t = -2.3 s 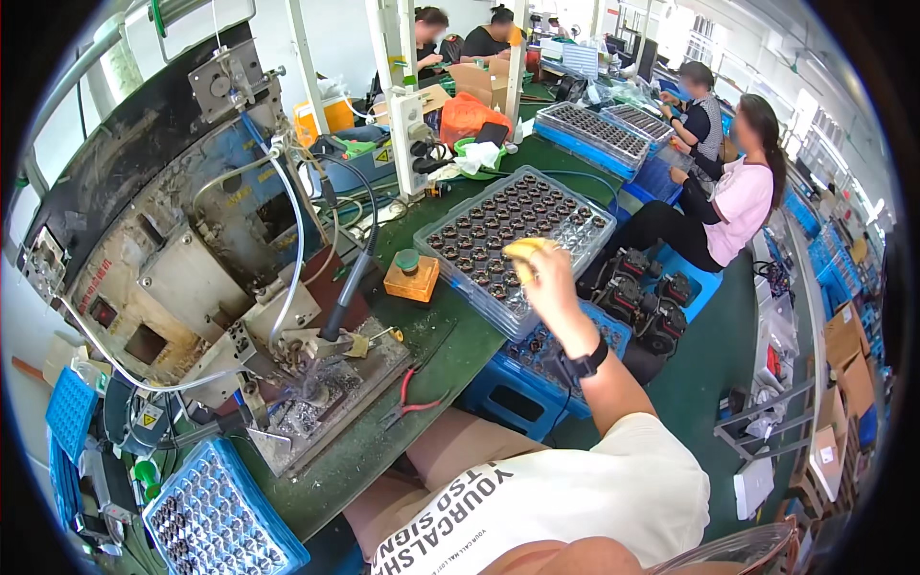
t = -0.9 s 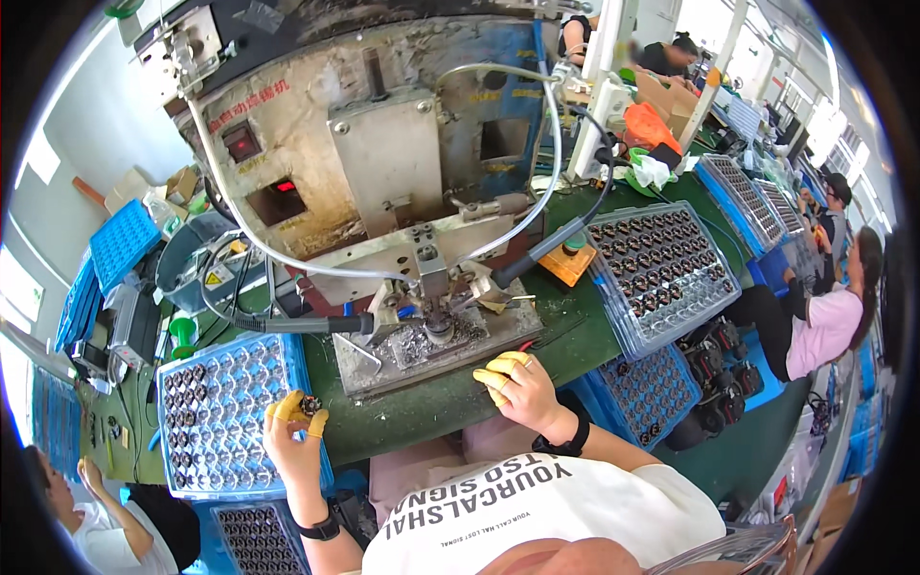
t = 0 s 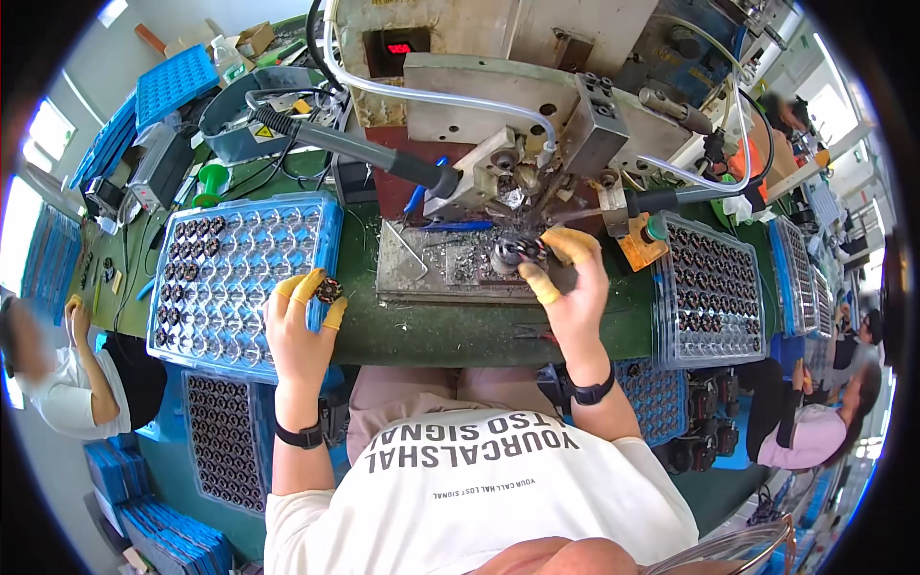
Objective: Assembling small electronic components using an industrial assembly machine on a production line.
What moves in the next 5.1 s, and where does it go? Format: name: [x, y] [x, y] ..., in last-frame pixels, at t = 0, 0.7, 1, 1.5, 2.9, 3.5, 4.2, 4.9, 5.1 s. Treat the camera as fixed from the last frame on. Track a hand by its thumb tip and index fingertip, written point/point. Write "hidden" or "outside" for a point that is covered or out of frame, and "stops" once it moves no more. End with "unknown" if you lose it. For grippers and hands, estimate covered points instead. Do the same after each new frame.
small round black component: [529, 252] [584, 311] [588, 305] [630, 243] [726, 326] hidden hidden hidden hidden
small round black component: [328, 290] [501, 244] [509, 247] [503, 246] [503, 246] [503, 246] [503, 246] [506, 245] [537, 247]
small round black component: hidden hidden hidden hidden [261, 291] [301, 294] [314, 298] [311, 293] [433, 259]
left hand: [336, 303]/[318, 274] [512, 262]/[499, 226] [515, 266]/[507, 232] [487, 279]/[458, 218] [266, 302]/[245, 268] [311, 306]/[290, 281] [322, 311]/[303, 288] [327, 304]/[308, 278] [436, 277]/[422, 236]
right hand: [516, 269]/[545, 238] [572, 321]/[597, 300] [576, 316]/[598, 296] [628, 249]/[648, 228] [718, 325]/[729, 315] [553, 315]/[575, 286] [548, 313]/[565, 288] [491, 262]/[519, 229] [521, 264]/[548, 234]

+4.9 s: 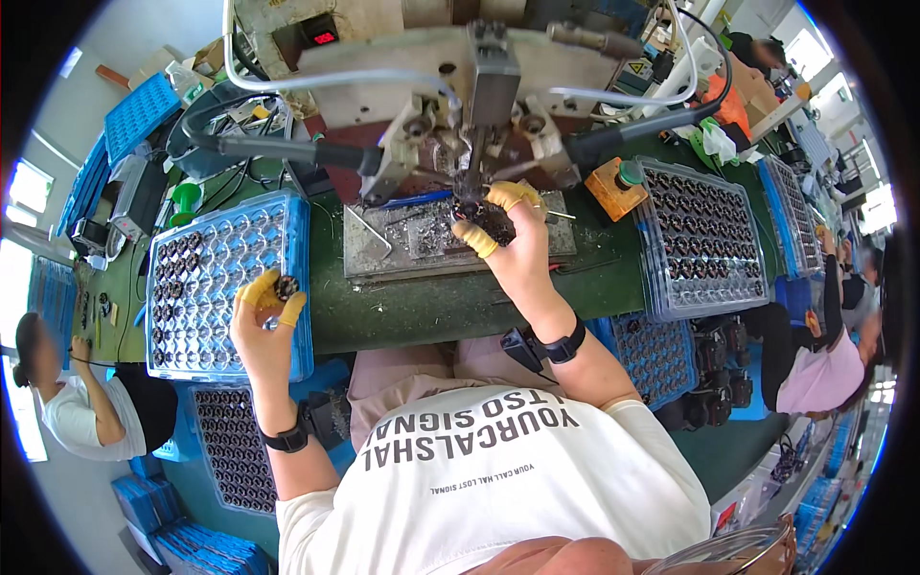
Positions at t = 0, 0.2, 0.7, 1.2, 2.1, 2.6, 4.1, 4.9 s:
small round black component: [469, 210] [500, 207] [563, 236] [626, 191] [745, 281] [734, 272] hidden hidden
small round black component: [285, 287] [393, 235] [469, 210] [464, 217] [464, 217] [464, 217] [464, 217] [521, 207]
small round black component: hidden hidden hidden hidden [149, 355] [165, 332] [320, 291] [362, 259]
left hand: [303, 296]/[281, 273] [401, 252]/[380, 214] [482, 229]/[458, 191] [381, 279]/[354, 226] [156, 354]/[144, 349] [171, 333]/[153, 317] [335, 303]/[313, 275] [380, 271]/[358, 238]
right hand: [456, 229]/[481, 192] [487, 227]/[511, 192] [553, 245]/[575, 218] [622, 197]/[633, 175] [736, 278]/[746, 271] [727, 273]/[735, 264] [527, 261]/[529, 235] [510, 225]/[533, 192]

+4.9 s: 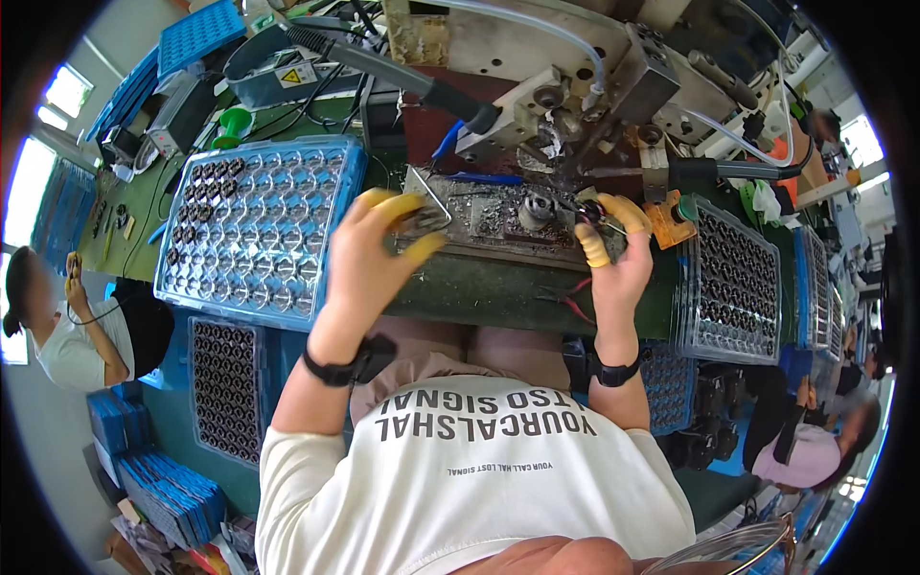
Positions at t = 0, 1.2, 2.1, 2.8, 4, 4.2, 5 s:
small round black component: [591, 213] [676, 227] [764, 341] [767, 325] hidden hidden hidden
small round black component: [423, 223] [539, 205] [539, 205] [539, 205] [539, 205] [539, 205] [598, 213]
small round black component: hidden hidden [246, 205] [336, 237] [337, 237] [342, 238] [483, 211]
left hand: [435, 240]/[421, 201] [465, 236]/[450, 172] [244, 217]/[236, 187] [335, 253]/[328, 221] [345, 254]/[331, 224] [348, 255]/[334, 225] [493, 230]/[488, 185]
right hand: [573, 227]/[602, 201] [668, 229]/[684, 216] [760, 338]/[770, 333] [763, 326]/[775, 312] [551, 295]/[556, 271] [546, 294]/[551, 268] [582, 228]/[604, 197]

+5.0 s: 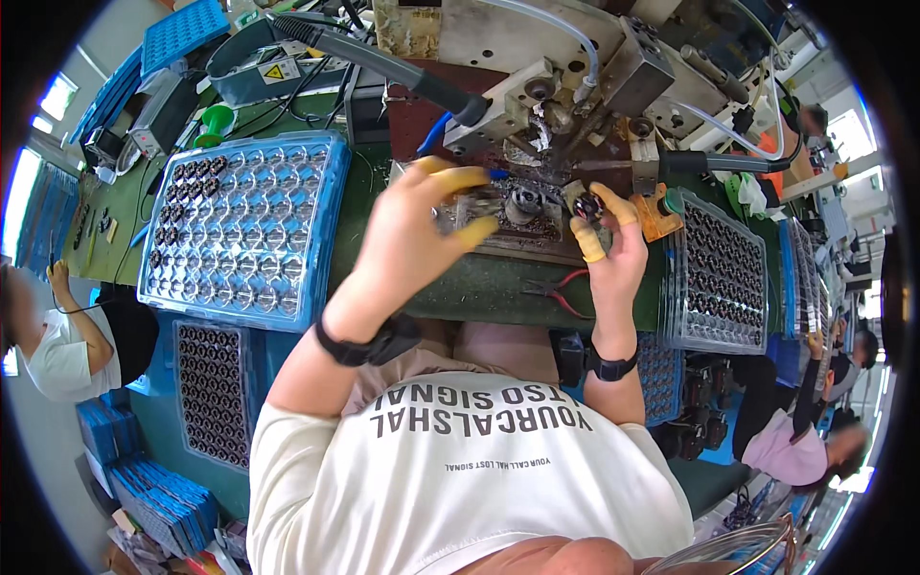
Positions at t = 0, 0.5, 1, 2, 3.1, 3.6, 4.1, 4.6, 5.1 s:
small round black component: [586, 207] [648, 234] [655, 215] [704, 332] hidden hidden hidden hidden hidden
small round black component: [471, 206] [523, 195] [525, 198] [525, 198] [525, 198] [525, 198] [525, 198] [589, 201] [638, 223]
small round black component: hidden hidden hidden [176, 176] [324, 234] [323, 235] [324, 234] [501, 196] [520, 193]
left hand: [481, 224]/[476, 179] [530, 217]/[516, 173] [478, 236]/[468, 163] [180, 183]/[174, 173] [332, 251]/[318, 220] [327, 251]/[314, 221] [332, 248]/[317, 220] [512, 215]/[505, 171] [529, 215]/[522, 176]
right hand: [570, 222]/[593, 191] [633, 240]/[655, 223] [648, 219]/[666, 203] [696, 332]/[711, 320] [539, 284]/[539, 269] [551, 279]/[555, 265] [532, 232]/[558, 201] [575, 210]/[597, 187] [625, 229]/[647, 213]

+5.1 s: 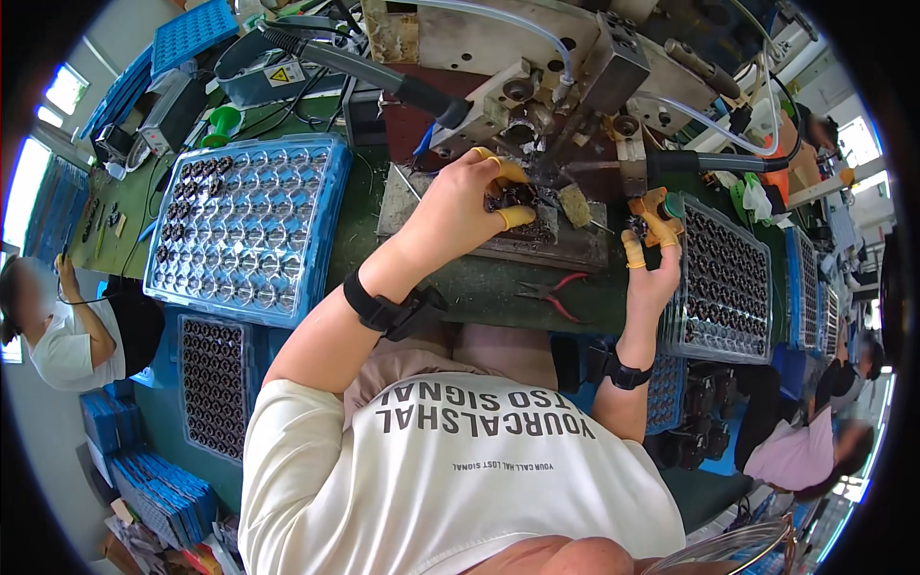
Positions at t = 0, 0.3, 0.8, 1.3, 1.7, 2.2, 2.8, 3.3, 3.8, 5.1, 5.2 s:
small round black component: [637, 227] [649, 226] [587, 232] [656, 214] [666, 222] [713, 344] [716, 338] [695, 331] stops
small round black component: [515, 196] [516, 197] [521, 199] [517, 202] [517, 202] [517, 202] [517, 202] [517, 202] [517, 202] [607, 231] [611, 234]
small round black component: hidden hidden hidden hidden [184, 210] [170, 186] [283, 235] [318, 239] [323, 239] [512, 195] [514, 195]
left hand: [524, 217]/[518, 178] [528, 221]/[521, 177] [509, 223]/[507, 186] [455, 233]/[455, 188] [194, 212]/[191, 200] [179, 191]/[173, 178] [286, 250]/[273, 216] [326, 251]/[312, 224] [334, 253]/[319, 226] [524, 214]/[513, 173] [525, 215]/[513, 174]
right hand: [624, 233]/[647, 217] [631, 231]/[658, 215] [566, 245]/[595, 213] [652, 221]/[667, 206] [661, 231]/[673, 218] [706, 342]/[720, 333] [716, 330]/[721, 320] [513, 302]/[516, 289] [510, 287]/[513, 282] [587, 241]/[615, 219] [591, 242]/[619, 221]

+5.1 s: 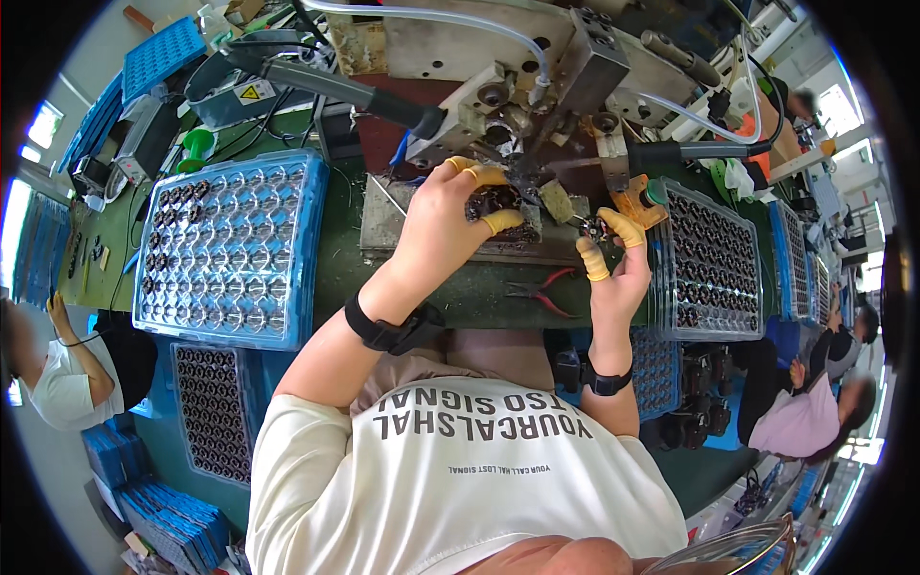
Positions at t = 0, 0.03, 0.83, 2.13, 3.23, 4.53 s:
small round black component: [595, 229] [599, 231] [645, 210] [718, 331] [706, 321] [706, 321]
small round black component: [497, 198] [499, 199] [503, 204] [503, 204] [503, 204] [516, 200]
small round black component: hidden hidden hidden [209, 235] [308, 252] [394, 217]
left hand: [511, 217]/[497, 177] [512, 218]/[497, 177] [509, 234]/[485, 164] [212, 245]/[203, 218] [318, 263]/[302, 240] [407, 235]/[395, 195]
right hand: [575, 238]/[602, 215] [579, 240]/[606, 217] [640, 213]/[656, 197] [710, 328]/[720, 315] [537, 277]/[543, 259] [506, 216]/[532, 187]

